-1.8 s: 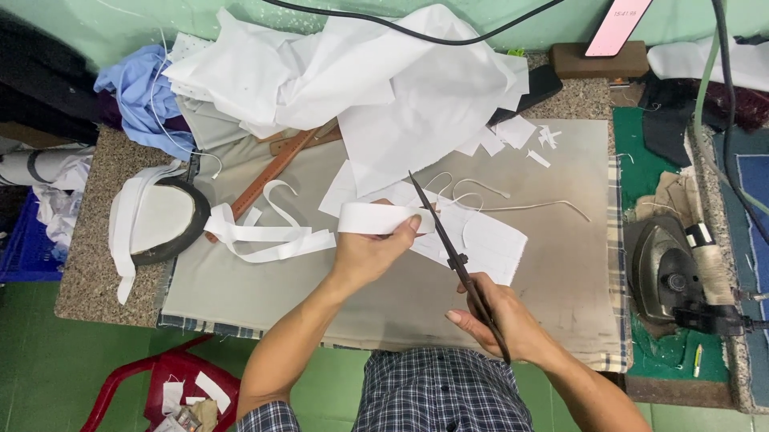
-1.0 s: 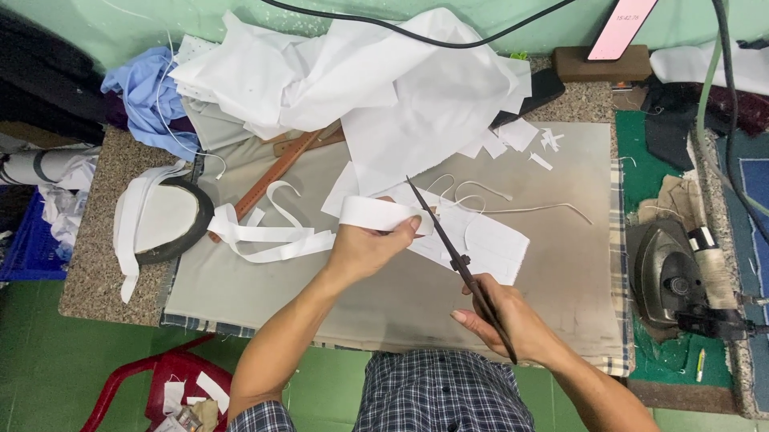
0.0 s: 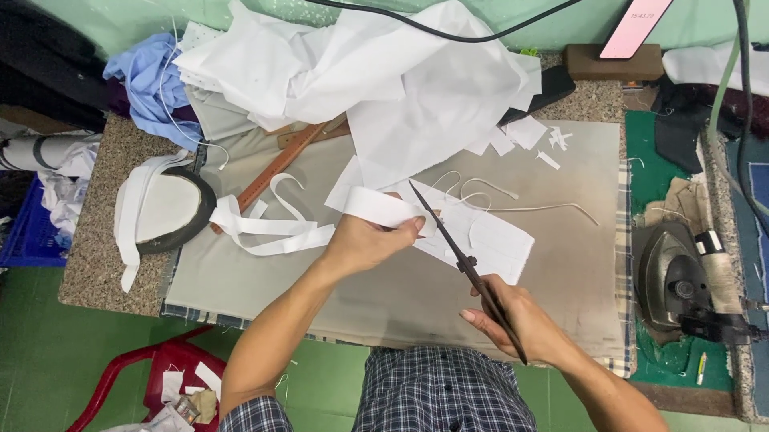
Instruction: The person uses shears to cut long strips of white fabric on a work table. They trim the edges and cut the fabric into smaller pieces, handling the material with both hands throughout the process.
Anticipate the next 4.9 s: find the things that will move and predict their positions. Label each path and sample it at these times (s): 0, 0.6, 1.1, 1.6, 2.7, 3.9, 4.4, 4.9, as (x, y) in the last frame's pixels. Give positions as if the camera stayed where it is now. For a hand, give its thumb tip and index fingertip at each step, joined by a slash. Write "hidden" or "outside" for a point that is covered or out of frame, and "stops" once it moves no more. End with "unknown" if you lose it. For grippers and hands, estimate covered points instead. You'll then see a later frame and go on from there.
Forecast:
large black shears: (467, 264) (468, 265) (468, 266) (467, 266) (493, 206) (500, 179) (452, 245) (445, 264)
folded white fabric strip: (386, 209) (384, 206) (382, 204) (381, 202) (431, 242) (448, 257) (437, 237) (424, 222)
left hand: (419, 221)/(403, 233) (417, 222)/(392, 233) (415, 223)/(391, 234) (413, 224)/(399, 232) (456, 243)/(455, 240) (450, 279)/(452, 251) (426, 218)/(427, 224) (406, 194)/(409, 207)
right hand: (465, 317)/(472, 298) (468, 316)/(477, 301) (470, 314)/(477, 304) (471, 314)/(482, 306) (458, 260)/(471, 239) (460, 249)/(477, 225) (448, 316)/(437, 275) (440, 319)/(435, 300)

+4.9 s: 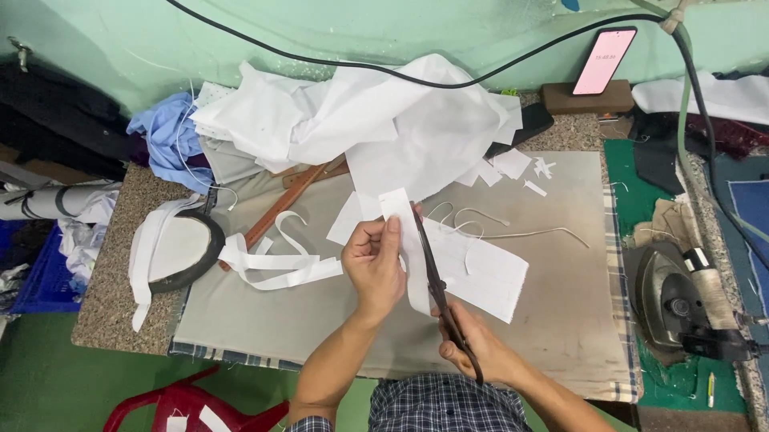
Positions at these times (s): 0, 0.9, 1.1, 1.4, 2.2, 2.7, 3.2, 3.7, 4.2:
left hand: (393, 222)/(397, 233) (388, 229)/(389, 240) (387, 230)/(390, 243) (388, 229)/(391, 242) (405, 248)/(404, 259) (404, 246)/(406, 253) (403, 243)/(406, 247) (397, 236)/(400, 250) (398, 239)/(400, 246)
right hand: (435, 340)/(429, 322) (433, 341)/(433, 328) (433, 338)/(435, 329) (435, 339)/(436, 329) (443, 335)/(439, 326) (438, 336)/(438, 326) (429, 348)/(420, 299) (426, 345)/(425, 325) (425, 343)/(428, 329)

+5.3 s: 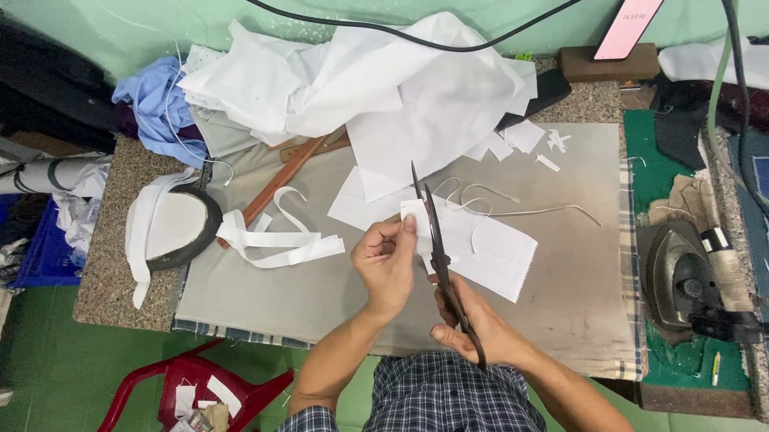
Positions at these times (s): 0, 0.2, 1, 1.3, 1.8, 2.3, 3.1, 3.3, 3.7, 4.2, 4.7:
large black shears: (440, 262) (440, 260) (441, 261) (442, 260) (443, 261) (445, 261) (448, 262) (449, 263) (451, 263) (454, 265) (457, 268)
right hand: (431, 332)/(427, 287) (427, 326)/(428, 294) (431, 320)/(435, 296) (432, 320)/(434, 296) (436, 319)/(441, 300) (437, 314)/(444, 300) (443, 314)/(450, 297) (444, 316)/(451, 298) (447, 316)/(453, 298) (451, 319)/(457, 299) (456, 321)/(462, 299)

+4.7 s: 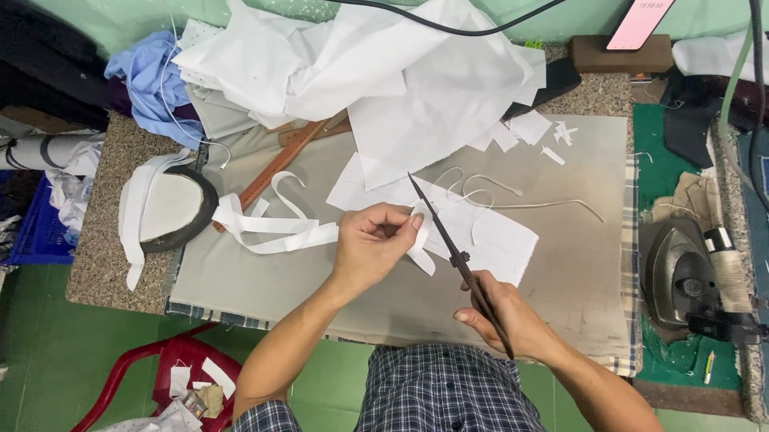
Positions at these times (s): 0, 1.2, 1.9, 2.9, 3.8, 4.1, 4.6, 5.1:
large black shears: (459, 260) (463, 264) (464, 264) (481, 208) (467, 220) (467, 236) (454, 276) (451, 276)
folded white fabric strip: (419, 240) (415, 244) (413, 244) (439, 240) (423, 247) (416, 237) (396, 242) (398, 239)
left hand: (418, 220)/(412, 234) (420, 222)/(411, 235) (418, 222)/(411, 235) (433, 229)/(438, 240) (417, 220)/(420, 232) (406, 205)/(409, 209) (401, 214)/(396, 224) (401, 216)/(396, 225)
right hand: (455, 315)/(462, 292) (462, 317)/(469, 298) (463, 317)/(469, 297) (443, 270)/(464, 245) (440, 281)/(455, 255) (457, 296)/(462, 265) (476, 326)/(458, 311) (458, 329)/(454, 311)

